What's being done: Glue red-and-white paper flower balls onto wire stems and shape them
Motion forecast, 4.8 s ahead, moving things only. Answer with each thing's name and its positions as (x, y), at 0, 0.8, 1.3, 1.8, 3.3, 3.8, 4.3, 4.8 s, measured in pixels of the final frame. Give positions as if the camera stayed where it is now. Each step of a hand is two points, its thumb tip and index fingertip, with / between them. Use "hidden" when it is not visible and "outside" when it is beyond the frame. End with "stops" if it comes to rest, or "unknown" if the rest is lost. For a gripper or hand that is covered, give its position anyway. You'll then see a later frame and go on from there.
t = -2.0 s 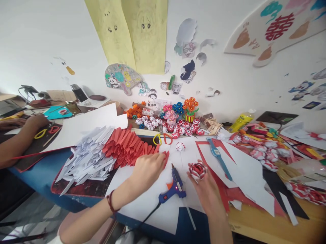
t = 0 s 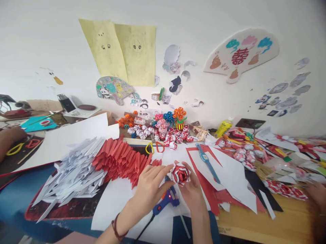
red-and-white paper flower ball: (180, 174) (172, 154) (174, 153) (174, 154) (168, 153) stops
red-and-white paper flower ball: hidden (188, 135) (188, 135) (188, 135) (183, 137) (181, 133) (177, 137) hidden
left hand: (174, 180)/(173, 167) (163, 155)/(164, 154) (170, 152)/(171, 151) (170, 154)/(172, 153) (168, 161)/(168, 146) (168, 161)/(168, 146) stops
right hand: (187, 179)/(182, 163) (172, 162)/(175, 150) (174, 161)/(179, 150) (174, 161)/(179, 151) (184, 142)/(183, 132) (180, 136)/(177, 131) (179, 141)/(176, 136) (170, 140)/(166, 134)

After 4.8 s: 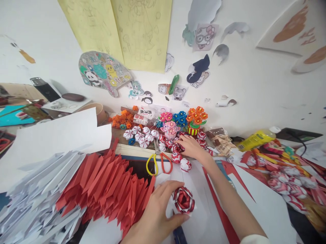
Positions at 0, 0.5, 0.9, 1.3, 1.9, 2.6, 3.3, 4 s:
right hand: (180, 152)/(175, 143) (175, 150)/(174, 144) (180, 145)/(178, 137) (166, 149)/(164, 143) (164, 150)/(166, 144) (163, 149)/(166, 143) (173, 139)/(168, 139) (189, 139)/(181, 133)

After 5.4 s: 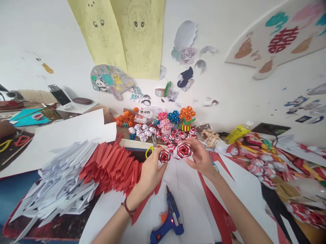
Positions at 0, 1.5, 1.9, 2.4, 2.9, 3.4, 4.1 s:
red-and-white paper flower ball: (164, 157) (173, 149) hidden hidden hidden hidden hidden
red-and-white paper flower ball: (183, 150) (211, 176) (210, 194) (206, 203) (192, 203) (192, 206) (190, 208)
blue hot glue gun: (171, 217) (171, 217) (170, 209) (171, 207) (170, 208) (154, 199) (147, 196)
left hand: (165, 162)/(165, 149) (177, 160)/(176, 145) (168, 224)/(166, 212) (166, 230)/(166, 214) (167, 233)/(166, 217) (153, 220)/(156, 232) (144, 213)/(152, 219)
right hand: (185, 158)/(187, 139) (207, 185)/(213, 168) (207, 201)/(208, 182) (208, 208)/(203, 191) (192, 208)/(192, 194) (190, 211)/(191, 196) (187, 217)/(193, 196)

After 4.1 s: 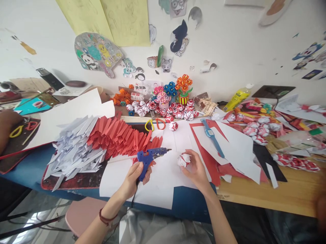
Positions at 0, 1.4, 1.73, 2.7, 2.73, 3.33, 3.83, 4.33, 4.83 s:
red-and-white paper flower ball: (184, 160) (190, 156) stops
blue hot glue gun: (148, 159) (154, 156) (155, 157) (155, 162) (155, 161) (141, 158) (149, 160) (153, 160) (155, 161)
thin wire stem: hidden hidden hidden (193, 171) (193, 172) (213, 169) (212, 170) (212, 170) (199, 148)
left hand: (143, 162)/(151, 167) (148, 159)/(157, 162) (148, 163)/(158, 165) (149, 168)/(156, 176) (149, 168)/(156, 176) (137, 165)/(144, 176) (144, 167)/(154, 169) (148, 167)/(158, 168) (150, 169)/(159, 171)
right hand: (182, 166)/(186, 151) (191, 163)/(194, 158) (183, 166)/(183, 166) (194, 172)/(192, 170) (194, 172)/(192, 170) (218, 171)/(223, 173) (223, 170)/(225, 172) (208, 167)/(208, 166) (202, 148)/(199, 148)

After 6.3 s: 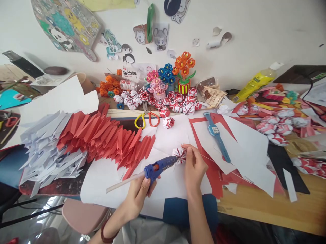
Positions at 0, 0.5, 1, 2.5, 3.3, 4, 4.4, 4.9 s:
left hand: (148, 177)/(158, 179) (148, 178)/(156, 181) (148, 175)/(151, 192) (148, 175)/(157, 178) (148, 173)/(154, 186) (148, 174)/(147, 193) (147, 174)/(156, 181) (146, 173)/(156, 175)

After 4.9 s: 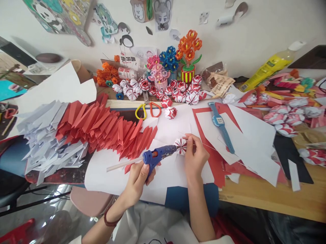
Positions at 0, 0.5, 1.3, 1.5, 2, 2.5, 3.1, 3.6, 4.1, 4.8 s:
blue hot glue gun: (156, 157) (157, 156) (157, 156) (157, 156) (157, 156) (157, 155) (157, 156) (151, 154) (161, 166) (162, 162)
left hand: (148, 163)/(158, 165) (149, 163)/(158, 167) (149, 163)/(158, 167) (149, 163)/(158, 168) (149, 162)/(158, 168) (149, 162)/(157, 169) (150, 162)/(160, 166) (143, 157)/(155, 166) (154, 176)/(154, 160) (156, 172)/(155, 159)
right hand: (191, 138)/(186, 135) (191, 138)/(186, 135) (191, 138)/(186, 135) (191, 138)/(186, 135) (191, 138)/(186, 135) (191, 138)/(186, 135) (191, 138)/(186, 135) (192, 138)/(186, 135) (196, 139)/(190, 135) (204, 145)/(198, 140)

